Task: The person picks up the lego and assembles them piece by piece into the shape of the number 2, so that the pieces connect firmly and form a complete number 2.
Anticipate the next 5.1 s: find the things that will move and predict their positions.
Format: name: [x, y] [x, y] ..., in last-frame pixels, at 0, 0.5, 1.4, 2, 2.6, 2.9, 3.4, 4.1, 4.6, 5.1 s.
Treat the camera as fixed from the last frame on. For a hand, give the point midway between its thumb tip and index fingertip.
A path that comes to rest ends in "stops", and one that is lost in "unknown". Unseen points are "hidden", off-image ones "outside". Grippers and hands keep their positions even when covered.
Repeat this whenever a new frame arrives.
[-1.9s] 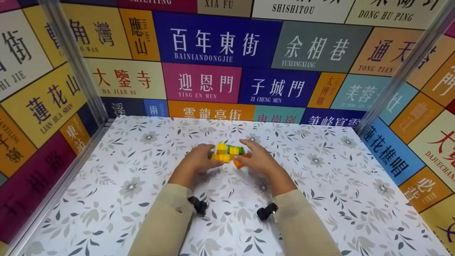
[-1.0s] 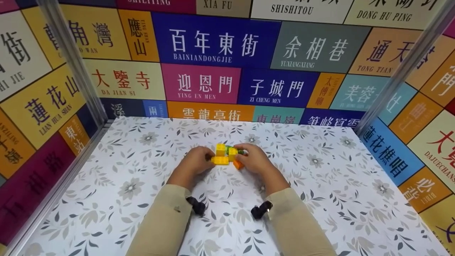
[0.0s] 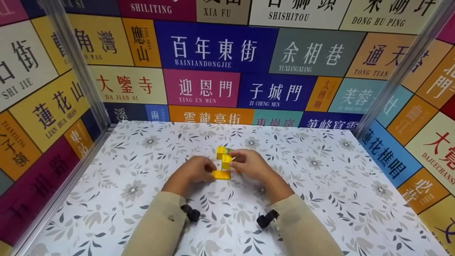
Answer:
flat yellow lego plate: [221, 175] [224, 183] stops
yellow square lego brick: [227, 162] [222, 171] [219, 177] stops
right hand: [233, 156] [228, 164] [225, 171] [225, 172] [225, 173] [225, 173] [225, 174] [242, 158] [248, 157] [250, 159]

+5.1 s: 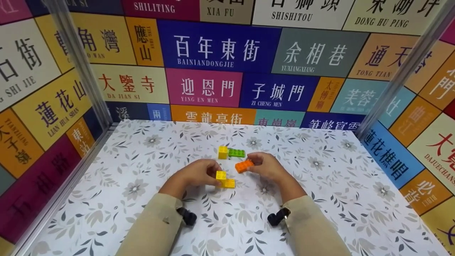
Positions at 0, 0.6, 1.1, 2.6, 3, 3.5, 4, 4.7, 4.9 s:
orange lego brick: [244, 166] [244, 166] [241, 165] [226, 169] stops
right hand: [252, 159] [252, 162] [250, 160] [235, 164] [233, 167] stops

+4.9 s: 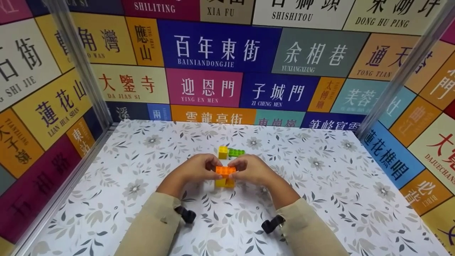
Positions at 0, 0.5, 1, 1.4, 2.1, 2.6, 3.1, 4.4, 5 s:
right hand: [234, 168] [233, 168] [234, 168] [234, 168] [234, 168] [234, 169] [234, 168] [236, 152] [230, 145]

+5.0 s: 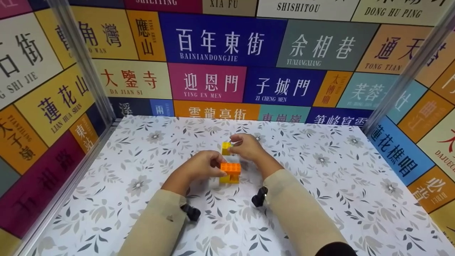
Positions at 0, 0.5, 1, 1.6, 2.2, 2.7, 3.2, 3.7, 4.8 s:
yellow square lego brick: [226, 148] [227, 148] [235, 145] [238, 155] [237, 161] stops
right hand: [234, 141] [233, 142] [241, 140] [244, 149] [242, 155] stops

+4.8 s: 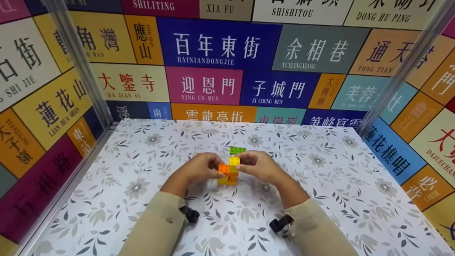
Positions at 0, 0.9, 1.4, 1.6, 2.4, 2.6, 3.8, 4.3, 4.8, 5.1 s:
flat green lego plate: [237, 150] [237, 150] [237, 150] [237, 150] [238, 151] [239, 152] [241, 147] [237, 149] [231, 156] [229, 159]
right hand: [240, 159] [252, 150] [250, 146] [249, 144] [246, 149] [247, 149] [250, 145] [247, 148] [240, 154] [239, 155]

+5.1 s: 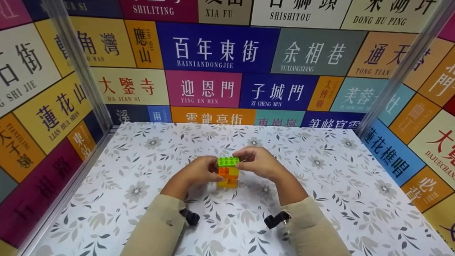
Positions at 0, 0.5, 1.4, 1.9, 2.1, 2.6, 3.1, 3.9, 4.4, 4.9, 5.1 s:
flat yellow lego plate: [227, 185] [227, 185] [227, 185] [227, 185] [227, 185] [227, 185] [228, 185] [228, 182] [228, 178] stops
yellow square lego brick: [223, 183] [222, 183] [222, 183] [222, 183] [222, 183] [223, 183] [223, 182] [224, 176] [223, 171] stops
orange lego brick: [225, 173] [225, 173] [225, 173] [225, 173] [225, 172] [226, 173] [226, 172] [227, 167] [228, 162] stops
yellow square lego brick: [234, 171] [234, 171] [234, 171] [234, 171] [234, 171] [234, 171] [234, 169] [235, 161] [233, 154] stops
flat green lego plate: [228, 161] [229, 161] [229, 161] [229, 161] [229, 161] [229, 161] [230, 161] [230, 152] [228, 146] [228, 148] [227, 151]
left hand: [227, 172] [228, 172] [227, 172] [227, 172] [228, 172] [227, 172] [227, 171] [229, 163] [226, 160] stops
right hand: [239, 157] [239, 158] [238, 159] [239, 159] [241, 158] [241, 165] [239, 168] [241, 160] stops

